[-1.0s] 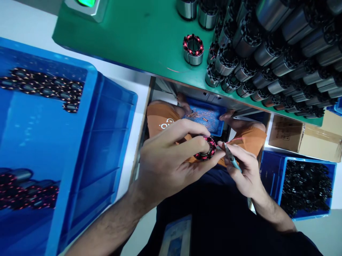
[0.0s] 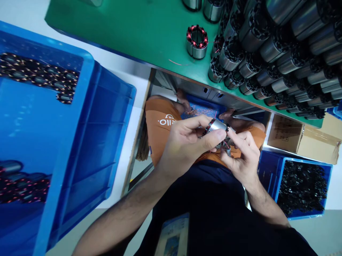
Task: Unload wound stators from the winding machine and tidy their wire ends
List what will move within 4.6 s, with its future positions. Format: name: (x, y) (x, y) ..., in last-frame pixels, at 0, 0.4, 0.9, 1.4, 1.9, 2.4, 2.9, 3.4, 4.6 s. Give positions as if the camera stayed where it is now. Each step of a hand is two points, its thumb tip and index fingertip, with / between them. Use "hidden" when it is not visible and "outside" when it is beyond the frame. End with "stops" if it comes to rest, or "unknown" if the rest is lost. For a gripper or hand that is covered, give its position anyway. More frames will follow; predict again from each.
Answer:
steel stator with red copper windings: (217, 132) (208, 126) outside outside hidden hidden hidden hidden hidden
steel stator with red copper windings: (197, 41) (197, 41) (197, 41) (197, 41) (197, 41) (187, 51) (199, 141) (209, 147) (221, 132)
teal-handled wire cutters: (228, 147) (225, 141) (216, 139) (210, 138) (207, 136) (222, 155) (228, 154) (233, 158) (230, 148)
left hand: (227, 132)/(222, 135) (217, 121)/(212, 125) outside (40, 168)/(12, 178) (105, 76)/(81, 24) (207, 71)/(198, 66) (213, 146)/(206, 144) (220, 155)/(218, 156) (230, 135)/(220, 133)
right hand: (222, 150)/(229, 130) (220, 148)/(220, 128) unknown

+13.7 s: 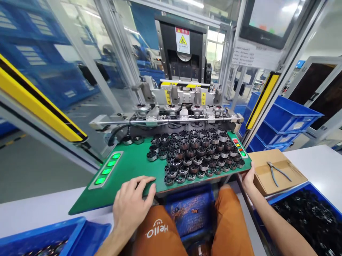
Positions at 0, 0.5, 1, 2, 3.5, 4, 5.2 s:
left hand: (154, 184)/(153, 179) (153, 191)/(158, 183) (152, 188)/(159, 183) (156, 191)/(160, 184) stops

